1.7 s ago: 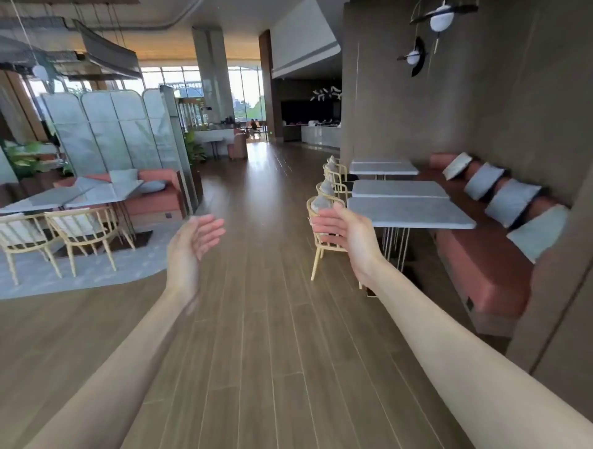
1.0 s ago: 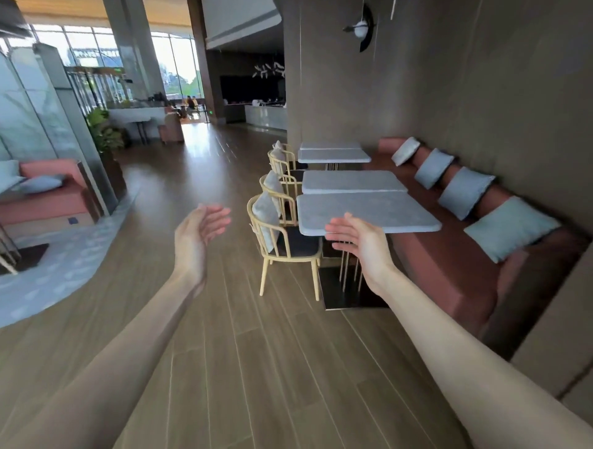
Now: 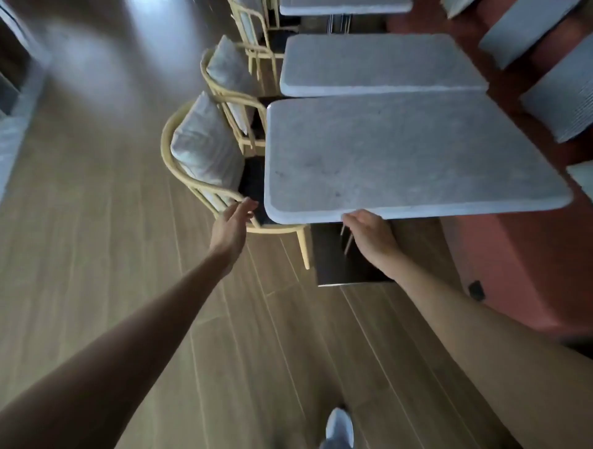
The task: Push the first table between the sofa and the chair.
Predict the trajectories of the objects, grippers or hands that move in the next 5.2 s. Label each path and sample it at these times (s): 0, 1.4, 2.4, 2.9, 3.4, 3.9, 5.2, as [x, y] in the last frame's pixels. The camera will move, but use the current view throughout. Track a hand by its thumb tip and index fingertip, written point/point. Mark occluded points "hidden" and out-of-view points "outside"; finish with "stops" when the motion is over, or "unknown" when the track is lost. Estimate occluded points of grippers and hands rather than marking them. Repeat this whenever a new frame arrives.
gray stone-top table: [403, 153] [379, 151] [378, 144] [397, 146] stops
left hand: [250, 199]/[262, 205] [297, 186]/[292, 179] [290, 175]/[288, 170] [289, 143]/[289, 145] outside/[301, 23] outside [444, 45]/[451, 44]
right hand: [344, 213]/[342, 226] [323, 189]/[329, 184] [317, 180]/[323, 175] [320, 149]/[324, 160] [385, 38]/[373, 48] outside [528, 15]/[519, 19]

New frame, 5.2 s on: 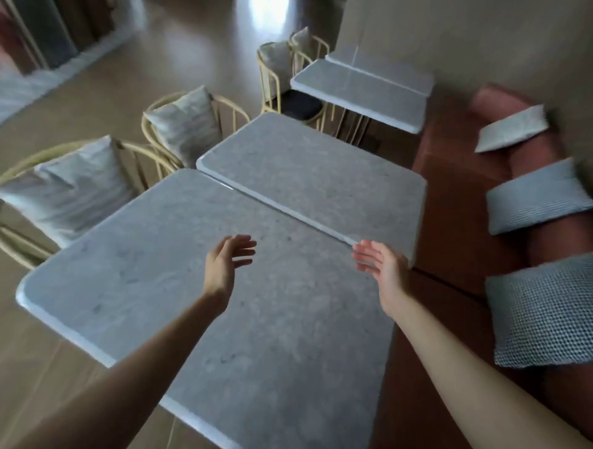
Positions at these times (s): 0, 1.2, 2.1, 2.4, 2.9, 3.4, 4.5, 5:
gray stone-top table: [227, 296] [227, 296] [227, 296] [246, 294] [244, 299] [246, 297] [248, 295] [241, 285]
left hand: [236, 239]/[251, 240] [316, 371]/[324, 367] [371, 388]/[389, 381] [356, 391]/[355, 384] [352, 393]/[355, 399] [353, 393]/[356, 398] [367, 388]/[362, 376] [316, 315]/[324, 311]
right hand: [374, 247]/[362, 245] [373, 325]/[391, 334] [376, 322]/[365, 340] [377, 321]/[367, 339] [380, 322]/[368, 341] [382, 320]/[372, 339] [379, 321]/[376, 337] unknown

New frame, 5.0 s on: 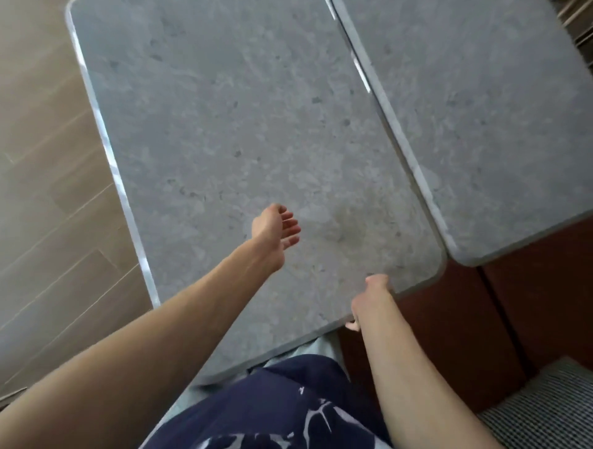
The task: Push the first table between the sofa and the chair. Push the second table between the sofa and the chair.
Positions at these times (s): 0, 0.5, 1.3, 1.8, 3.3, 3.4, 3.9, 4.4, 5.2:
left hand: [284, 214]/[295, 218] [245, 209]/[258, 222] outside outside outside outside outside outside outside

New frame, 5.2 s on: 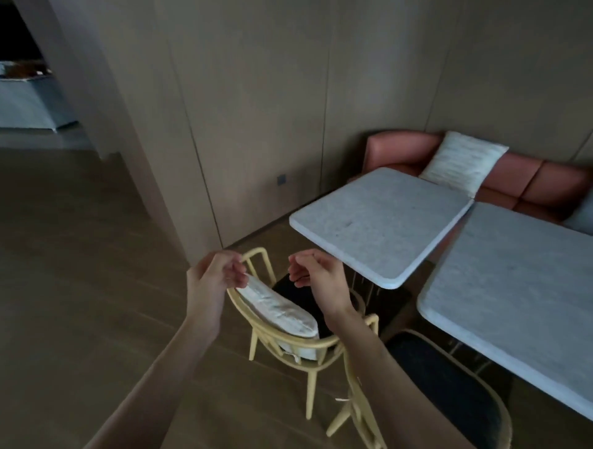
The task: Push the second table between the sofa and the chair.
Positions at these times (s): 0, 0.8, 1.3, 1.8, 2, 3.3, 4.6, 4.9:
left hand: [231, 255]/[241, 259] [149, 150]/[151, 150] [225, 127]/[224, 128] [302, 141]/[301, 141] [326, 149]/[323, 149] [326, 204]/[336, 209] stops
right hand: [297, 257]/[287, 263] [206, 156]/[202, 158] [247, 139]/[246, 140] [305, 152]/[305, 151] [316, 156]/[318, 154] [313, 212]/[315, 218] [314, 217]/[318, 224] [314, 218]/[318, 226]

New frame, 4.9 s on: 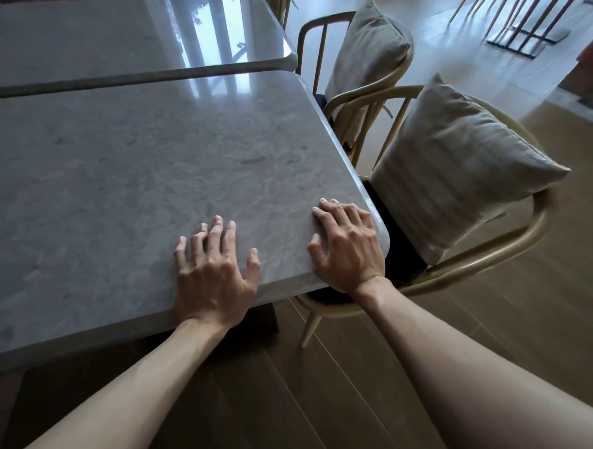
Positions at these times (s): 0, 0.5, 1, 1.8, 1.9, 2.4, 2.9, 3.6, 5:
gray stone-top table: [153, 194] [152, 190] [150, 185] [115, 198] stops

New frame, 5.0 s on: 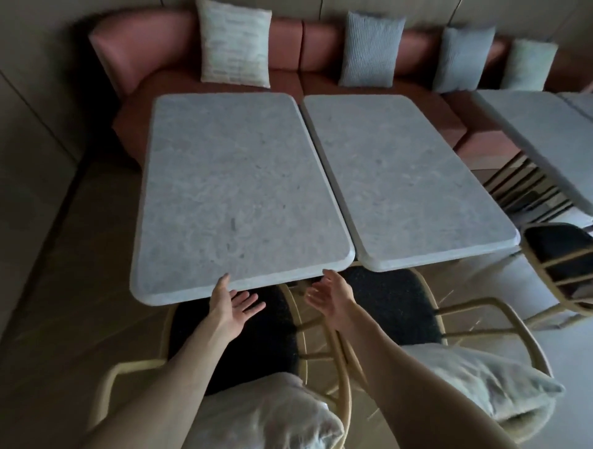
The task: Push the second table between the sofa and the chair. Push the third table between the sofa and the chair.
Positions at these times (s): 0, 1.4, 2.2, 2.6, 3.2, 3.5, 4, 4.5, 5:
gray stone-top table: [233, 181] [238, 183] [242, 188] [244, 192] [255, 193] [255, 193] hidden hidden hidden
left hand: [233, 272]/[241, 290] [241, 264]/[248, 270] [238, 269]/[248, 275] [240, 272]/[249, 277] [286, 250]/[293, 253] [399, 243]/[409, 241] unknown
right hand: [319, 273]/[314, 284] [327, 257]/[328, 263] [327, 263]/[329, 268] [329, 263]/[328, 269] [372, 258]/[362, 257] [503, 269]/[480, 258] unknown

